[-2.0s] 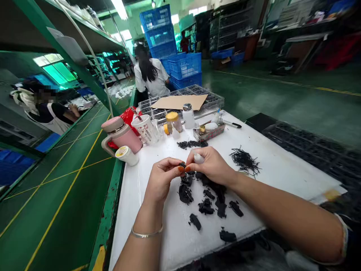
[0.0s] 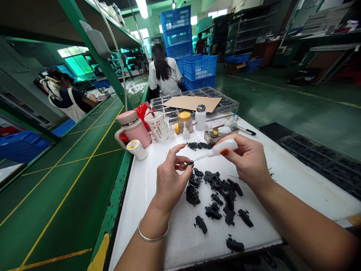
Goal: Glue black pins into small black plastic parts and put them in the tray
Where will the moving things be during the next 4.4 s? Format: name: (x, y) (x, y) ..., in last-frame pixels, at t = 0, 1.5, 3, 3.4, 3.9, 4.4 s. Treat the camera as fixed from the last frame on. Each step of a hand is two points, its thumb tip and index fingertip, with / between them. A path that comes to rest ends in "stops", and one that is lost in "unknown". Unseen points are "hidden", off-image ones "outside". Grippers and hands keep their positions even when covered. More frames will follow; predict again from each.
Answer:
small white glue bottle: (223, 148) (212, 167) (231, 148) (227, 158) (225, 161) (224, 165)
small black plastic part: (189, 163) (198, 164) (212, 150) (207, 162) (205, 166) (204, 168)
tiny black pin: hidden hidden hidden (193, 158) (193, 159) (199, 165)
left hand: (191, 165)/(185, 145) (203, 168)/(183, 142) (191, 151)/(192, 149) (196, 156)/(190, 155) (196, 160)/(193, 154) (197, 160)/(195, 162)
right hand: (218, 148)/(219, 148) (203, 167)/(203, 167) (215, 148)/(219, 156) (210, 158)/(217, 167) (207, 164)/(215, 173) (206, 166)/(213, 173)

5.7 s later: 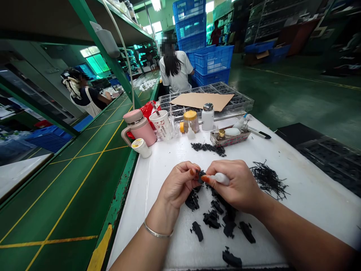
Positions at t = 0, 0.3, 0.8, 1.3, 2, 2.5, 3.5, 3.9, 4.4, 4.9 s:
small white glue bottle: (221, 178) (221, 179) (221, 179) (215, 185) (225, 187) (223, 190) (222, 178) (222, 177) (221, 178) (224, 169)
small black plastic part: (201, 176) (201, 177) (201, 177) (201, 177) (203, 194) (203, 192) (201, 184) (201, 183) (202, 183) (202, 170)
left hand: (198, 170)/(195, 172) (196, 169)/(194, 171) (196, 169)/(195, 171) (201, 171)/(197, 172) (196, 190)/(207, 173) (197, 190)/(211, 180) (193, 175)/(196, 176) (197, 176)/(195, 175) (199, 176)/(194, 176) (203, 175)/(200, 165)
right hand: (206, 178)/(210, 184) (208, 178)/(210, 184) (206, 178)/(210, 185) (212, 182)/(210, 185) (206, 195)/(212, 202) (209, 189)/(213, 198) (202, 186)/(211, 190) (201, 185)/(212, 189) (201, 182)/(214, 189) (204, 170)/(210, 176)

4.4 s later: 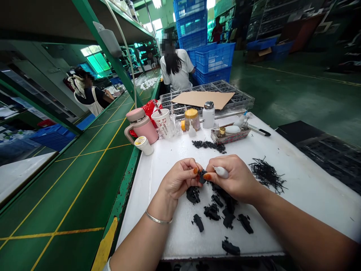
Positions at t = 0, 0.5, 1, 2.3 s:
small white glue bottle: (221, 172) (224, 164) (222, 165) (219, 160)
small black plastic part: (202, 177) (203, 165) (201, 162) (203, 173)
left hand: (200, 171)/(196, 171) (204, 170)/(201, 161) (203, 167)/(198, 164) (204, 180)/(203, 173)
right hand: (202, 176)/(214, 183) (204, 165)/(211, 171) (205, 164)/(206, 170) (234, 171)/(237, 160)

